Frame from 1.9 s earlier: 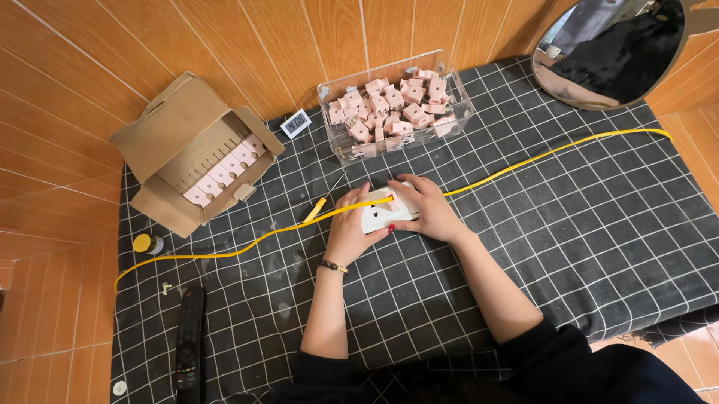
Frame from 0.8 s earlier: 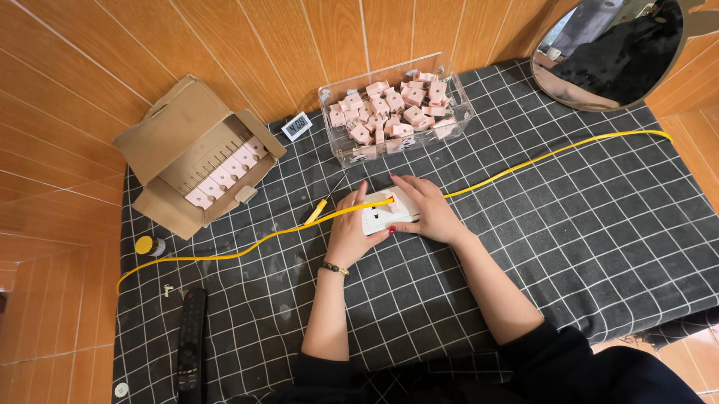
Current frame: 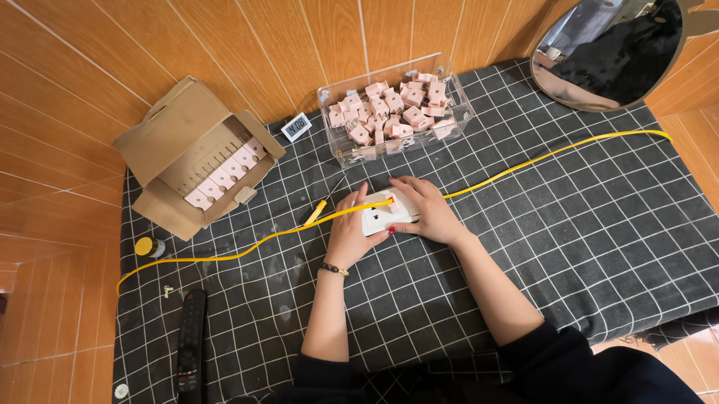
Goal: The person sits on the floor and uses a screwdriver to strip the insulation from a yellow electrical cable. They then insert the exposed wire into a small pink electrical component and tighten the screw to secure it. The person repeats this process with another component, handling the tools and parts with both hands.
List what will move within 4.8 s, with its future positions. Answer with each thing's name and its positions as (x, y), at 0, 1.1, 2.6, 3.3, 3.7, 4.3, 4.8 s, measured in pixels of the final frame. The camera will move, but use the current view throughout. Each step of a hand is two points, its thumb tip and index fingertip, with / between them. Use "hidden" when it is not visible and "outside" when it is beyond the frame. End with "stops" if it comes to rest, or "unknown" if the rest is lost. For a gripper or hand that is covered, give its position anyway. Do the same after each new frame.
white power socket with yellow lead: (389, 212) (389, 212) (389, 212) (389, 212) (389, 212) (387, 214) (509, 141)
pink plug housing: (393, 202) (393, 202) (393, 202) (393, 202) (393, 202) (389, 212) (371, 198)
left hand: (388, 232)/(367, 183) (389, 233)/(373, 189) (387, 231)/(369, 183) (389, 232)/(373, 186) (388, 233)/(377, 191) (392, 218)/(388, 204) (376, 207)/(369, 188)
right hand: (387, 231)/(389, 181) (387, 231)/(389, 184) (387, 232)/(390, 181) (387, 230)/(391, 178) (387, 231)/(392, 179) (386, 239)/(387, 188) (487, 154)/(541, 140)

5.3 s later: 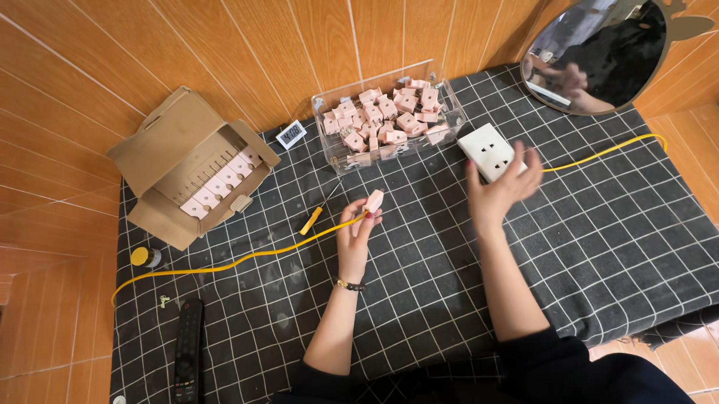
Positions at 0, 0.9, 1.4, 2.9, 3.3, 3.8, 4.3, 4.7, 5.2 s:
yellow electrical cable: (238, 261) (254, 254) stops
yellow and black screwdriver: (316, 214) (316, 214) (322, 208) (364, 211) (361, 213) stops
pink plug housing: (374, 201) (400, 191) (401, 191) (403, 186) stops
left hand: (371, 213)/(368, 201) (408, 249)/(410, 246) (316, 219)/(317, 204) (363, 220)/(365, 210) (360, 219)/(361, 207) (353, 213)/(359, 210) (362, 215)/(362, 205) (358, 213)/(360, 207) (357, 216)/(357, 200)
right hand: (472, 163)/(518, 140) (407, 188)/(392, 183) (407, 187)/(395, 182) (412, 183)/(397, 175) (406, 185)/(399, 171) (402, 192)/(405, 176) stops

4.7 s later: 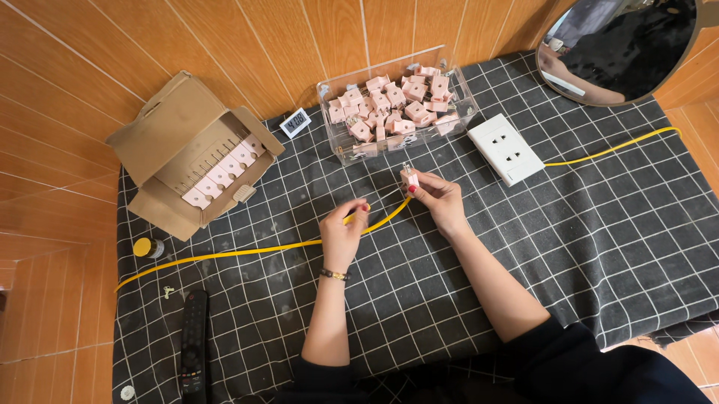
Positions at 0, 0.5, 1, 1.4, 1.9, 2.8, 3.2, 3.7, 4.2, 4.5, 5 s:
yellow and black screwdriver: (363, 208) (364, 206) (364, 206) (364, 207) (366, 210) (366, 209) (366, 214) (378, 226) (379, 216) (386, 229) (386, 229)
left hand: (364, 205)/(365, 199) (362, 209)/(362, 192) (360, 206)/(364, 197) (359, 206)/(364, 199) (359, 204)/(367, 205) (361, 205)/(366, 203) (379, 218)/(362, 213) (383, 229)/(379, 220) (386, 226)/(379, 211) (385, 233)/(386, 225) (383, 229)/(385, 223)
right hand: (406, 186)/(410, 168) (407, 184)/(411, 168) (405, 185)/(410, 168) (405, 186)/(410, 169) (405, 185)/(410, 168) (401, 189)/(410, 168) (408, 187)/(410, 169) (423, 176)/(416, 168) (425, 178)/(414, 166) (419, 179)/(414, 168) (424, 169)/(419, 175)

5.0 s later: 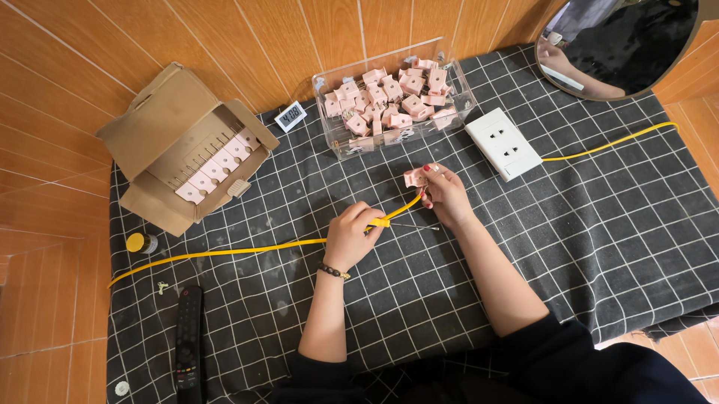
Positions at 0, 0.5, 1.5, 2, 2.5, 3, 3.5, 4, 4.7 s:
yellow and black screwdriver: (384, 223) (380, 220) (381, 222) (377, 215) (368, 203) stops
pink plug housing: (416, 178) (424, 153) stops
pink plug cover half: (430, 185) (445, 167) stops
small metal plug pin: hidden (413, 163) (411, 167) (411, 169) (409, 169) (409, 172) (409, 176) stops
left hand: (381, 223)/(383, 217) (378, 219)/(377, 214) (378, 223)/(378, 216) (379, 220)/(377, 209) (371, 208)/(368, 198) (367, 206)/(368, 199) (366, 207)/(369, 201) (356, 204)/(362, 199) (359, 200)/(365, 195)
right hand: (423, 163)/(417, 169) (429, 167)/(439, 146) (415, 174)/(417, 163) (425, 167)/(420, 164) (424, 169)/(419, 165) (422, 171)/(416, 168) (419, 174)/(415, 169) (408, 181)/(408, 177) (408, 179)/(407, 176)

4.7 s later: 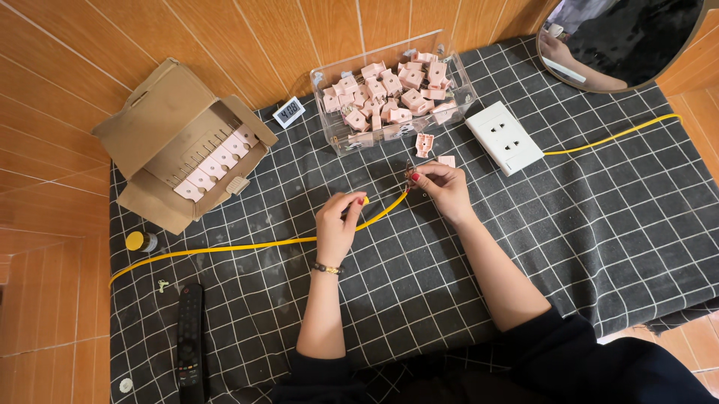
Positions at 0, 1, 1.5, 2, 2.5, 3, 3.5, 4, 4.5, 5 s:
yellow and black screwdriver: (364, 201) (379, 220) (382, 224) (382, 225) (383, 224) (382, 220) (368, 206) (365, 202) stops
small metal plug pin: (409, 177) (406, 171) (391, 188) stops
left hand: (360, 197)/(365, 192) (379, 220)/(378, 210) (380, 224)/(380, 216) (383, 226)/(383, 217) (383, 226)/(383, 216) (385, 224)/(382, 213) (371, 209)/(370, 201) (365, 204)/(366, 194) stops
right hand: (409, 175)/(408, 171) (420, 165)/(417, 162) (418, 167)/(407, 162) (418, 171)/(411, 168) stops

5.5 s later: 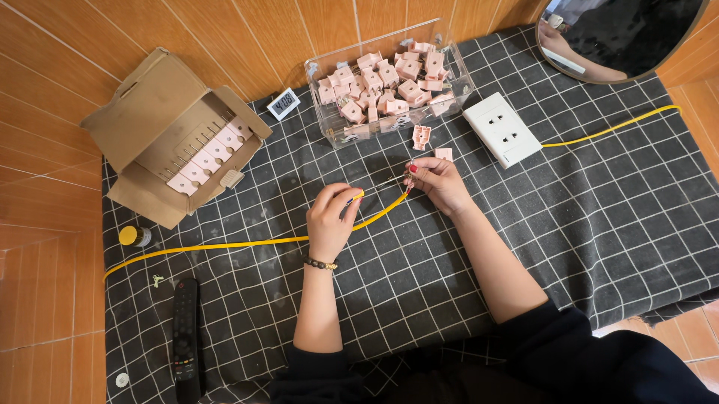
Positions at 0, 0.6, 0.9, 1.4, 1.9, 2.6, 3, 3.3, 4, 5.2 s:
yellow electrical cable: (256, 242) (257, 242) (257, 242) (258, 242) (259, 240) (259, 240) (260, 236) (259, 233) (255, 228) (242, 228)
yellow and black screwdriver: (358, 195) (356, 195) (357, 195) (359, 195) (362, 194) (360, 197) (376, 209) (376, 209) (367, 204) (372, 212)
small metal plug pin: (409, 174) (410, 174) (410, 174) (408, 177) (411, 174) (408, 175) (414, 172) (413, 172) (410, 168) (385, 197)
left hand: (358, 197)/(359, 191) (354, 195)/(358, 191) (356, 195)/(360, 193) (356, 195)/(360, 195) (359, 199)/(362, 179) (352, 191)/(357, 192) (380, 215)/(376, 204) (376, 212)/(374, 204) (367, 206)/(365, 198) (373, 203)/(383, 187)
right hand: (411, 167)/(408, 163) (412, 165)/(408, 162) (411, 166)/(408, 163) (409, 169)/(406, 166) (409, 166)/(409, 163) (406, 166)/(406, 164) (416, 160)/(411, 161) (416, 160)/(411, 163) (414, 160)/(410, 163) (386, 199)/(382, 187)

